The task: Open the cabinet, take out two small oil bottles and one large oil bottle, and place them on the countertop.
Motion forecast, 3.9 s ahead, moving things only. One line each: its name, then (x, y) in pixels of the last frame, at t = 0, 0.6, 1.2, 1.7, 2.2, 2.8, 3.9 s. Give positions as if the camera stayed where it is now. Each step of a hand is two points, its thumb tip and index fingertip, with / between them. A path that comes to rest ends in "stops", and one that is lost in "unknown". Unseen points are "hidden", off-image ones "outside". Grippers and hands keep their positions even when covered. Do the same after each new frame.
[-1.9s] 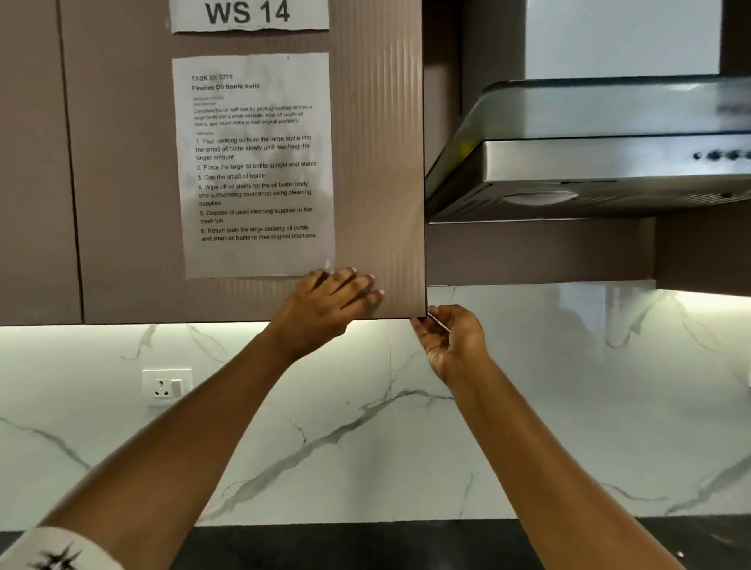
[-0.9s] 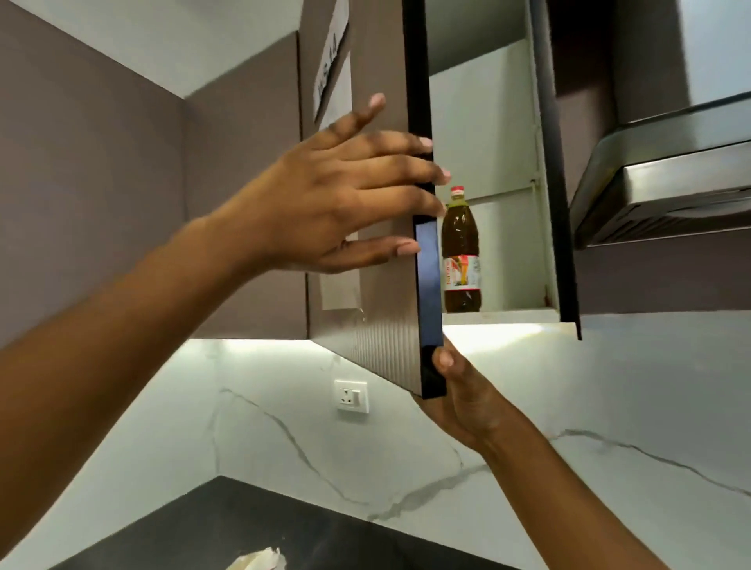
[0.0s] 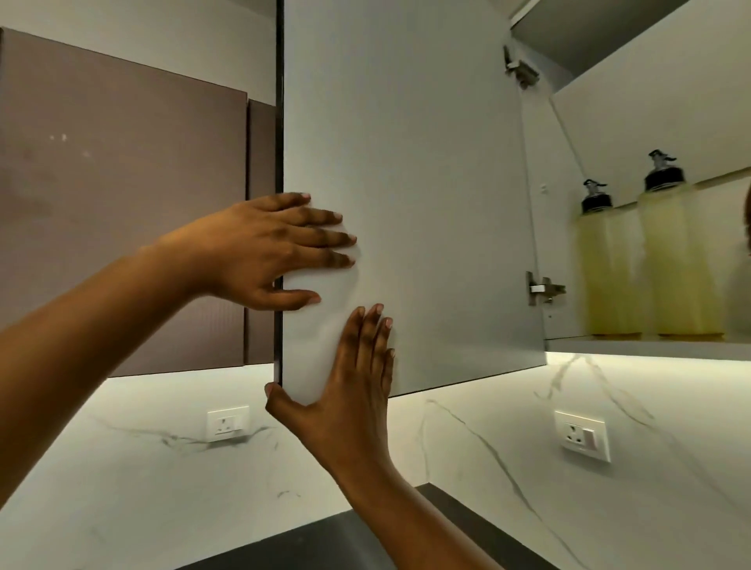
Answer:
brown cabinet door with paper sheets: (411, 188) (406, 210) (460, 266) stops
small translucent yellow oil bottle: (608, 268) (608, 268) (608, 268) (608, 268) (608, 268) (597, 261) outside
black pour-spout bottle cap: (596, 200) (596, 200) (596, 200) (596, 200) (596, 200) (585, 176) (599, 555)
left hand: (318, 289)/(350, 250) (295, 309)/(318, 273) (482, 281)/(479, 274) (597, 295)/(583, 294) (593, 286)/(598, 298) (589, 283)/(580, 271) outside
right hand: (267, 385)/(366, 306) (252, 360)/(314, 316) (518, 324)/(521, 300) (620, 302)/(630, 287) (606, 296)/(632, 289) (600, 296)/(627, 279) outside

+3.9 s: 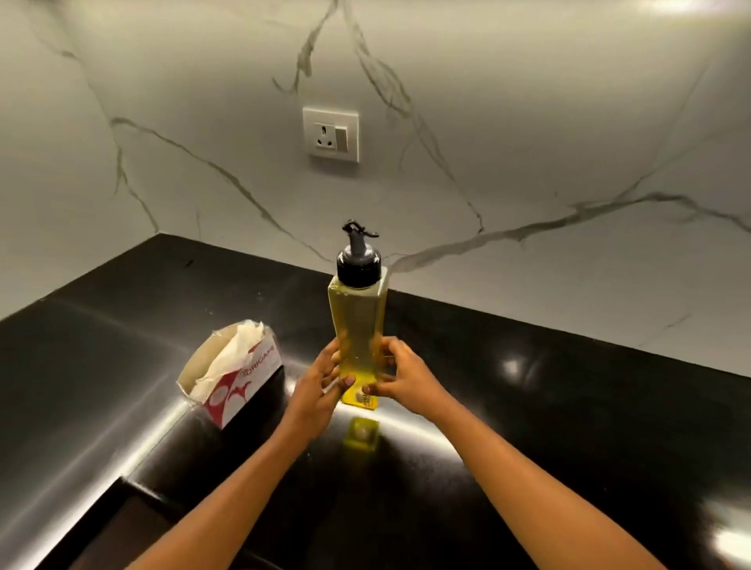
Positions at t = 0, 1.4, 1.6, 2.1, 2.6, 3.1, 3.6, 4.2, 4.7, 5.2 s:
small translucent yellow oil bottle: outside outside outside outside outside outside outside (437, 356) (428, 344) (427, 342)
black pour-spout bottle cap: (358, 260) (347, 271) stops
left hand: (351, 378)/(346, 336) (328, 367)/(333, 352) (397, 254)/(404, 236) outside outside outside (524, 3)/outside (420, 405)/(415, 360) (412, 387)/(408, 349) (411, 396)/(407, 363)
right hand: (360, 390)/(369, 346) (389, 370)/(391, 348) (421, 272)/(421, 253) outside outside outside (538, 59)/outside (428, 418)/(434, 373) (418, 395)/(426, 357) (423, 401)/(439, 353)

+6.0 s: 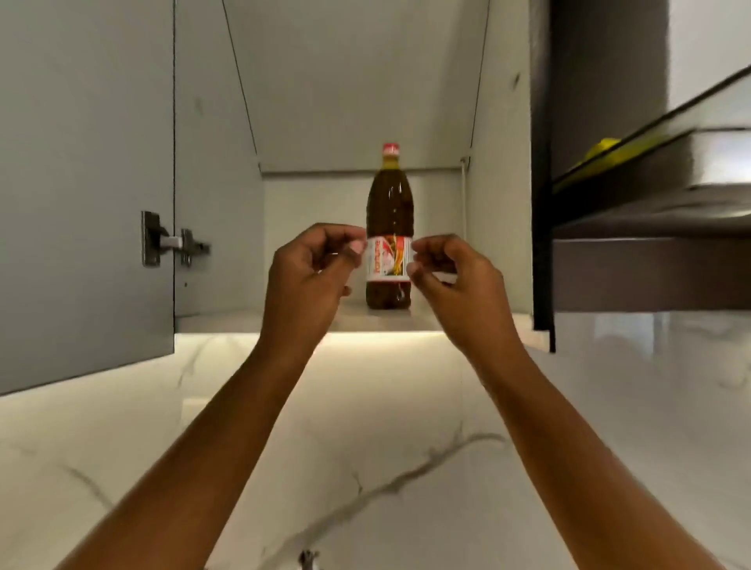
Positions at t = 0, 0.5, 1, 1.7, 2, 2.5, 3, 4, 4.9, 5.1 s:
brown cabinet door with paper sheets: (84, 182) (84, 182) (84, 182) (84, 182) (84, 182) (84, 182) (84, 182) (84, 182) (84, 182) outside
large Fortune oil bottle with red cap: (390, 230) (390, 230) (389, 228) (409, 243) (436, 473) outside outside outside stops
left hand: (358, 239)/(367, 229) (378, 221)/(362, 233) (386, 217)/(380, 233) (387, 203)/(412, 218) (424, 443)/(430, 424) outside outside outside unknown
right hand: (407, 265)/(410, 241) (390, 260)/(411, 251) (376, 241)/(387, 239) (392, 219)/(399, 216) (419, 460)/(419, 417) outside outside outside unknown

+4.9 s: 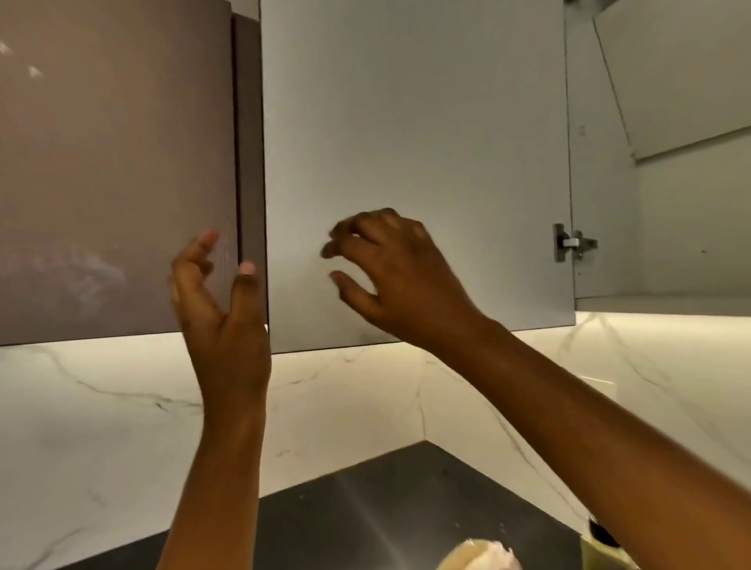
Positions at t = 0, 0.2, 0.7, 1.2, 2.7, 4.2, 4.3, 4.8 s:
brown cabinet door with paper sheets: (417, 165) (416, 160) (490, 146) outside outside hidden hidden hidden
left hand: (245, 257)/(217, 232) (257, 276)/(269, 279) (418, 347)/(401, 258) outside outside outside outside outside
right hand: (334, 274)/(329, 251) (263, 266)/(247, 223) (388, 215)/(382, 147) outside outside outside outside outside

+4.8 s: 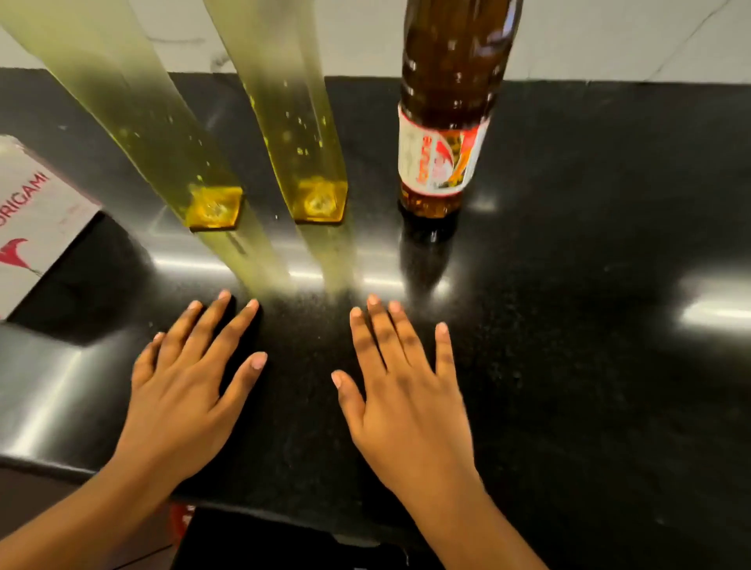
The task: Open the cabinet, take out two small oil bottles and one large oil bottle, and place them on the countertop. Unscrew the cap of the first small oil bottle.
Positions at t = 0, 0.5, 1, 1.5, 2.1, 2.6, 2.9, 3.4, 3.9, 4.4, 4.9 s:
small translucent yellow oil bottle: (135, 100) (135, 100) (135, 100) (135, 100) (135, 100) (135, 100) (152, 97) (150, 133) (131, 174) (165, 156) (162, 154)
left hand: (256, 355)/(255, 300) (263, 371)/(263, 308) (266, 367)/(265, 310) (263, 369)/(261, 311) (192, 289)/(156, 239) (198, 179)/(67, 96) (216, 166)/(112, 88) (210, 202)/(113, 114) (173, 258)/(170, 159) (165, 262)/(161, 163) (167, 261)/(158, 163)
right hand: (342, 373)/(365, 316) (333, 374)/(356, 312) (335, 371)/(356, 315) (335, 371)/(357, 314) (249, 300)/(271, 264) outside outside outside outside outside outside

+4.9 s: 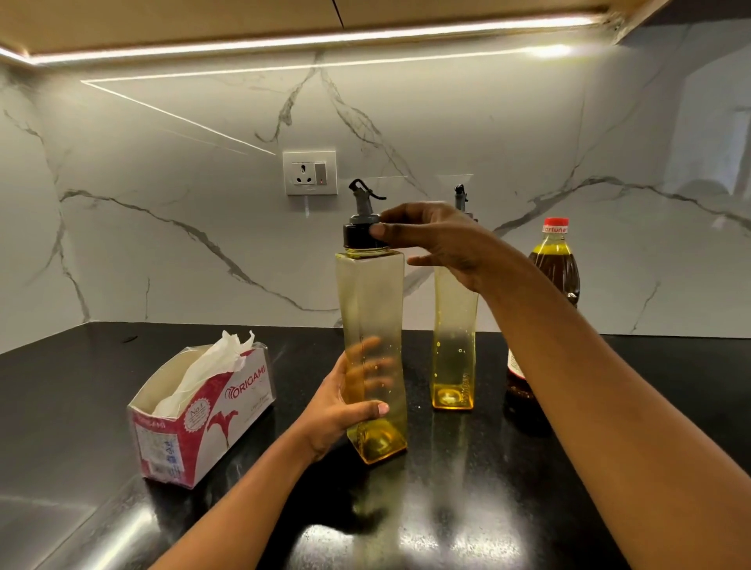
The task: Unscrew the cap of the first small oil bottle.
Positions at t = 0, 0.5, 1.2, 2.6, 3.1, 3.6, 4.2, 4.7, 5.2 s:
small translucent yellow oil bottle: (373, 348) (375, 349) (374, 350) (373, 348) (375, 349) (374, 349) (375, 347) (387, 342) (388, 340)
black pour-spout bottle cap: (365, 228) (369, 227) (368, 221) (367, 218) (371, 218) (372, 218) (381, 177) (526, 251) (549, 409)
left hand: (389, 411)/(380, 350) (389, 409)/(380, 349) (390, 407)/(381, 345) (395, 409)/(380, 344) (392, 405)/(380, 344) (392, 406)/(380, 345) (399, 406)/(379, 342) (434, 402)/(383, 341) (438, 408)/(379, 349)
right hand: (374, 229)/(372, 223) (383, 235)/(383, 225) (356, 241)/(356, 223) (362, 237)/(370, 221) (342, 242)/(364, 214) (358, 243)/(367, 219) (365, 202)/(383, 181) (510, 273)/(505, 252) (520, 417)/(529, 411)

